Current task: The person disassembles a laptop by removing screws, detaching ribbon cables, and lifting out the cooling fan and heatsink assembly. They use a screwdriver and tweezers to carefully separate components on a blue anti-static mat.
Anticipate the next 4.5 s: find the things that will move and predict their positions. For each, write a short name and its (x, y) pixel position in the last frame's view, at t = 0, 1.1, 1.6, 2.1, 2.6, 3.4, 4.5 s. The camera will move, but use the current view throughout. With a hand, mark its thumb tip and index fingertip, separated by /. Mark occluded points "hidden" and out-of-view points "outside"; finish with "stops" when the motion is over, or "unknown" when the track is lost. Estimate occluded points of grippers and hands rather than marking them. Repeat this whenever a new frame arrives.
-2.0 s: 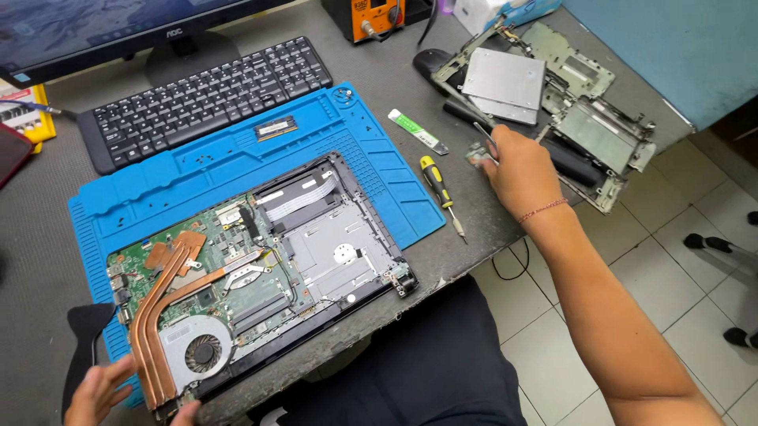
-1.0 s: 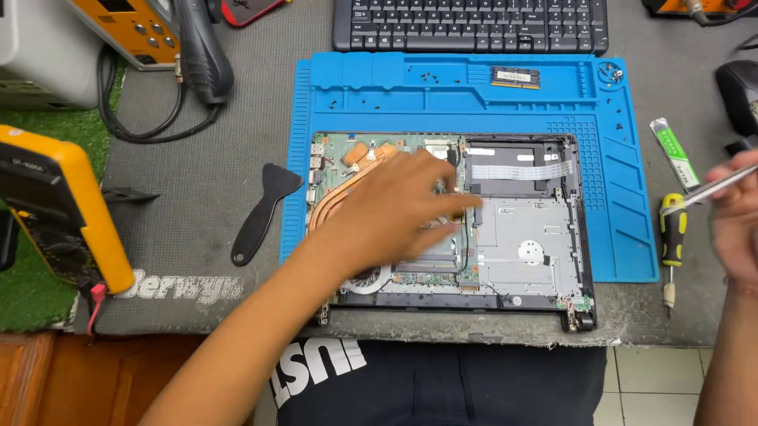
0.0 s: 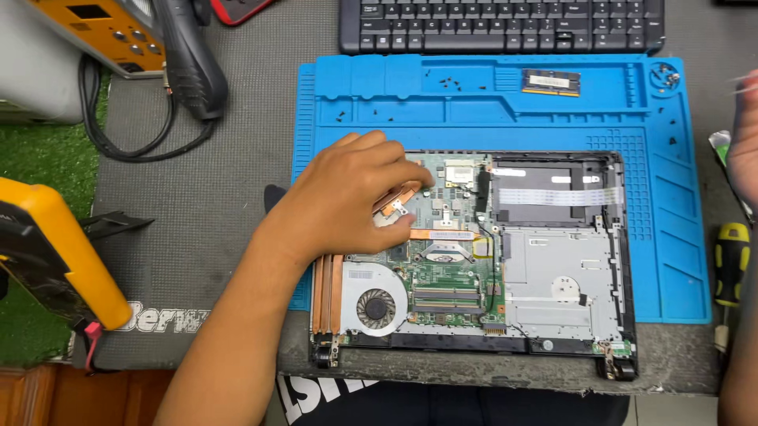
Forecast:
metal tweezers: (746, 83) (682, 113) (691, 110) (708, 111) (681, 114) (536, 149) (516, 180)
black cable with taped sleeve: (489, 243) (489, 243) (482, 274) (457, 311) (464, 259) (464, 259) (468, 236)
left hand: (406, 215)/(424, 191) (454, 227)/(486, 187) (477, 259)/(473, 251) (435, 330)/(443, 314) (453, 240)/(458, 217) (452, 189)/(445, 195) (449, 191)/(447, 183)
right hand: outside (705, 86)/(699, 101) (722, 72)/(699, 82) (745, 64)/(684, 67) (699, 97)/(696, 88) (499, 169)/(495, 153) (510, 188)/(503, 177)

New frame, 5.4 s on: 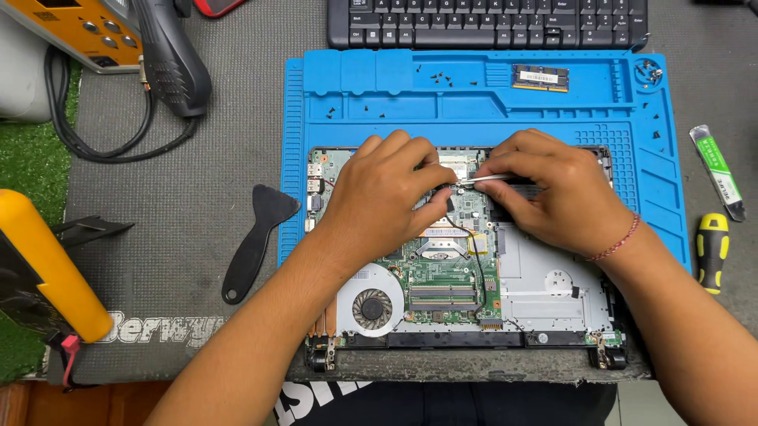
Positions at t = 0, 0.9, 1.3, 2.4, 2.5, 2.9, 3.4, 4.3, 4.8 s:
metal tweezers: (503, 176) (490, 180) (534, 149) (504, 136) (507, 136) (533, 130) (609, 119) (546, 145) (550, 159)
thin antenna wire: (471, 183) (470, 183) (492, 153) (483, 133) (483, 132) (512, 114) (485, 142) (527, 119) (506, 154)
left hand: (448, 190)/(450, 181) (456, 186)/(451, 183) (462, 185)/(459, 171) (449, 183)/(453, 157) (449, 183)/(449, 155) (450, 190)/(452, 168) (448, 193)/(450, 162) (443, 193)/(448, 160) (443, 204)/(453, 195)
right hand: (479, 184)/(478, 176) (475, 197)/(474, 175) (504, 153)/(505, 151) (487, 147)/(485, 147) (486, 147)/(487, 149) (511, 135)/(516, 142) (579, 121)/(575, 120) (510, 143)/(514, 154) (522, 171)/(527, 151)

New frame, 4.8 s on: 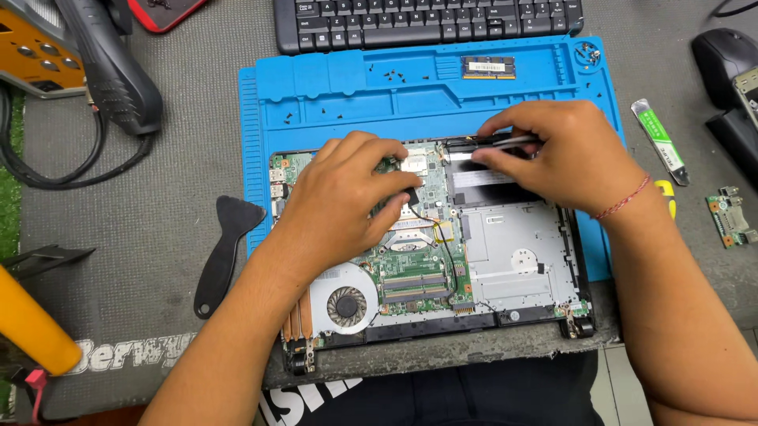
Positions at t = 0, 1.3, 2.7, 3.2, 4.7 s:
metal tweezers: (503, 142) (691, 281) hidden (708, 245) (711, 245)
yellow and black screwdriver: (668, 201) (668, 201) (668, 201) (668, 201) (467, 98)
black cable with taped sleeve: (436, 227) (425, 306) (435, 223) stops
left hand: (405, 195)/(413, 186) (449, 355)/(455, 310) (395, 334)/(388, 301) (374, 308)/(362, 283) (452, 345)/(460, 308)
right hand: (480, 156)/(482, 136) (664, 278)/(670, 256) unknown

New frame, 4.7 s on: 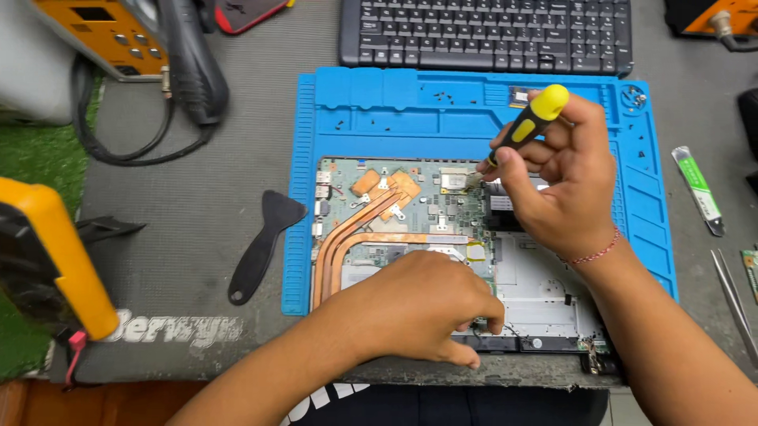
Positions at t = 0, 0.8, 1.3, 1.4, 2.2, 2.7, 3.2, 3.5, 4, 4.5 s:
yellow and black screwdriver: (519, 133) (527, 135) (533, 137) (547, 148) (426, 163) (390, 149) (375, 82) (511, 152) (495, 192) (504, 179)
left hand: (473, 369)/(484, 333) (523, 142)/(527, 147) (515, 149)/(508, 143) (588, 174)/(531, 128) (455, 146)/(464, 108) (379, 147)/(381, 145) (354, 85)/(355, 77) (496, 190)/(487, 151) (459, 149)/(470, 117) (465, 154)/(468, 141)
right hand: (504, 151)/(534, 108) (497, 184)/(525, 166) (497, 178)/(511, 152) (500, 169)/(525, 182) (495, 158)/(509, 118) (523, 142)/(527, 116) (512, 147)/(512, 122) (505, 167)/(500, 139) (499, 201)/(470, 193) (478, 182)/(480, 158)

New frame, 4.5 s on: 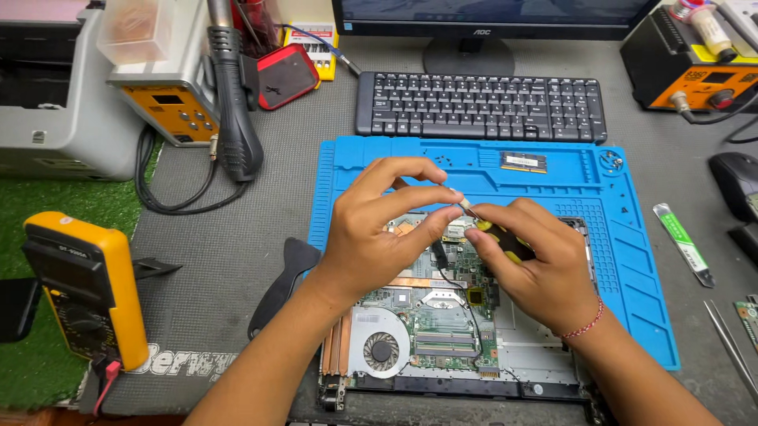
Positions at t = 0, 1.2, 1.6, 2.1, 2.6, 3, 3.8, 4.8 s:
yellow and black screwdriver: (489, 230) (510, 241) (487, 245) (559, 213) (567, 234) (538, 283) (537, 260) (623, 154)
small wireless card with white label: (457, 232) (457, 232) (461, 232) (492, 224) (481, 221) (481, 226) (480, 229) (568, 166)
left hand: (456, 209)/(457, 199) (435, 228)/(434, 250) (449, 229)/(450, 243) (491, 250)/(479, 203) (480, 238)/(479, 212) (469, 227)/(479, 235) (462, 217)/(462, 252) (452, 205)/(465, 227)
right hand: (471, 232)/(472, 212) (485, 255)/(502, 250) (474, 247)/(488, 254) (503, 231)/(545, 224) (494, 243)/(547, 249) (490, 233)/(521, 270) (498, 231)/(531, 252) (567, 173)/(608, 165)

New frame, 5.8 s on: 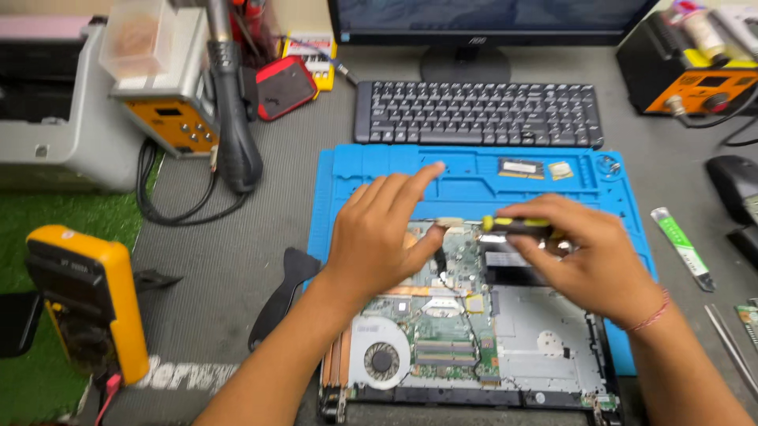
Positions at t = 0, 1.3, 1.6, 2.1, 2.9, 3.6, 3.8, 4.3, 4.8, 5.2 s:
yellow and black screwdriver: (497, 225) (548, 206) (558, 201) (549, 190) (518, 218) (555, 210) (711, 154) outside outside outside
left hand: (441, 216)/(439, 172) (427, 277)/(419, 288) (373, 236)/(390, 228) (370, 240)/(388, 233) (441, 236)/(435, 233) (452, 222)/(452, 222) (513, 204)/(510, 204) (562, 163)/(565, 162) (575, 144)/(580, 143) (398, 155)/(404, 145)
right hand: (511, 239)/(502, 214) (564, 205)/(546, 198) (578, 192)/(561, 185) (559, 179)/(549, 173) (508, 230)/(520, 208) (543, 208)/(569, 198) (700, 145)/(726, 143) outside outside outside

